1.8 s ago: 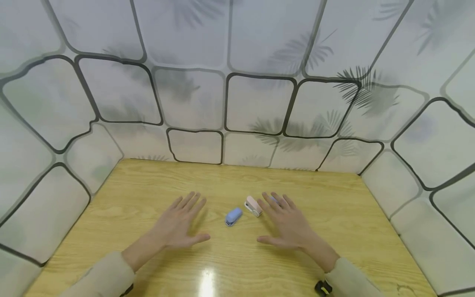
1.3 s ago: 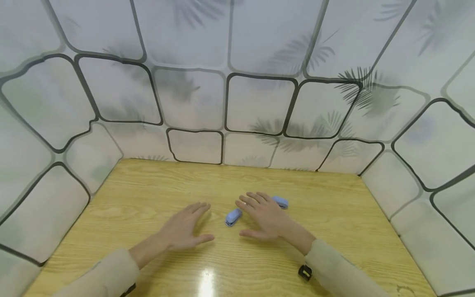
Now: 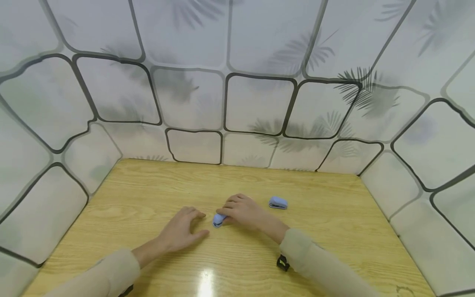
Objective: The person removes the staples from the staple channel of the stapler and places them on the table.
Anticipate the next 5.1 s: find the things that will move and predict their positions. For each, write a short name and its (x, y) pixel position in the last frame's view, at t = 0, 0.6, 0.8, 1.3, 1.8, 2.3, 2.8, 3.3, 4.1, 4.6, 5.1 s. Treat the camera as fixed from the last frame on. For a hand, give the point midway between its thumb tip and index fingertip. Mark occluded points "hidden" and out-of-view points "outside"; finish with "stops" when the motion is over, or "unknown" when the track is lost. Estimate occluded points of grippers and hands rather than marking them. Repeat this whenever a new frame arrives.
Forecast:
small blue stapler: (220, 219) (206, 221) (203, 221) (202, 220) stops
left hand: (207, 224) (203, 226) (201, 226) (198, 227) (194, 229) stops
right hand: (219, 217) (207, 221) (204, 221) (202, 221) (198, 221) (198, 220) (197, 220) (197, 220) (197, 218) (198, 217) (201, 212)

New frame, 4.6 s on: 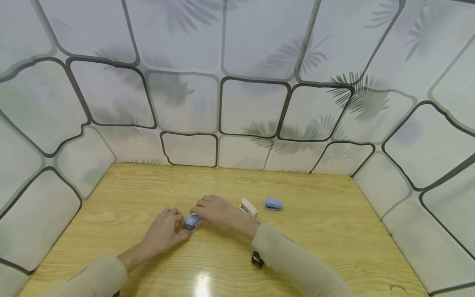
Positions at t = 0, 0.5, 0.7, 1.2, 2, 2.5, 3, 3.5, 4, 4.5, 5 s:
right hand: (193, 219) (196, 215) (199, 212) (206, 207) (208, 204) (207, 203) (203, 209) (197, 219) (193, 222) stops

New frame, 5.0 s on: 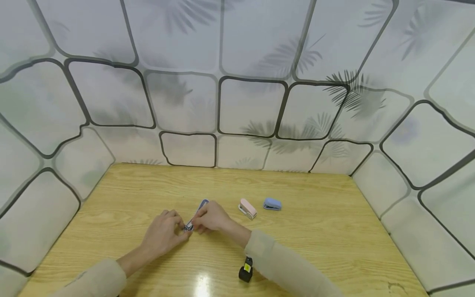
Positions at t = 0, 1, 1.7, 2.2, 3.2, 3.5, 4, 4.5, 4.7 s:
silver strip of staples: (190, 225) (197, 240) (191, 248) stops
right hand: (192, 223) (198, 237) (193, 247) (200, 234) (243, 206) (248, 205) (250, 208) stops

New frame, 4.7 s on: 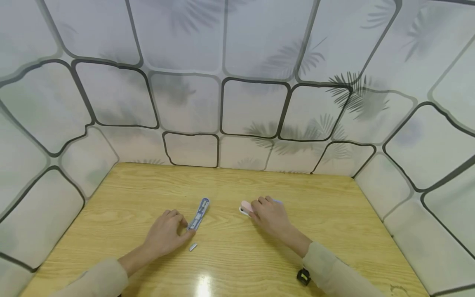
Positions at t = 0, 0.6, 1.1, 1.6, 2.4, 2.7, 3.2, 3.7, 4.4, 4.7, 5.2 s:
small pink stapler: (247, 209) (243, 216) (238, 224) (236, 228) (235, 228) (235, 229) (235, 227) (237, 227) (239, 226) (240, 224) (239, 221)
left hand: (190, 229) (207, 227) (224, 235) (229, 235) stops
right hand: (252, 211) (248, 217) (242, 224) (240, 227) (236, 229) (236, 228) (237, 224) (240, 220) (245, 217) (246, 216) (247, 212)

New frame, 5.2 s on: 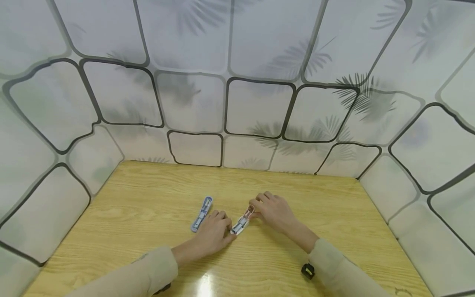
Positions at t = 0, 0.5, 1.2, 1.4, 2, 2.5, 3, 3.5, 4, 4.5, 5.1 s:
silver strip of staples: hidden hidden hidden hidden hidden hidden (236, 227) (235, 228) (236, 227) (246, 226) (245, 240)
right hand: (250, 211) (250, 209) (253, 207) (254, 210) (245, 223) (240, 224) (238, 226) (238, 226) (238, 227) (246, 223) (246, 237)

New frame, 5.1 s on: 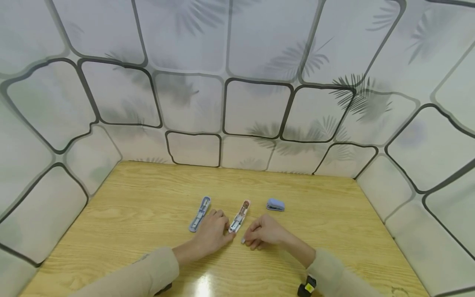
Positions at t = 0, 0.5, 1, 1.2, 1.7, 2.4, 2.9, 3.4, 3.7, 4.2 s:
small blue stapler: (275, 205) (275, 205) (275, 205) (275, 205) (275, 205) (275, 204) (275, 205) (281, 213) (281, 220) (277, 229)
left hand: (231, 233) (230, 231) (230, 232) (230, 232) (230, 232) (230, 232) (231, 232) (234, 228) (246, 231) (265, 243)
right hand: (244, 237) (242, 240) (249, 234) (255, 230) (270, 215) (276, 204) (276, 205) (281, 214) (282, 219) (279, 227)

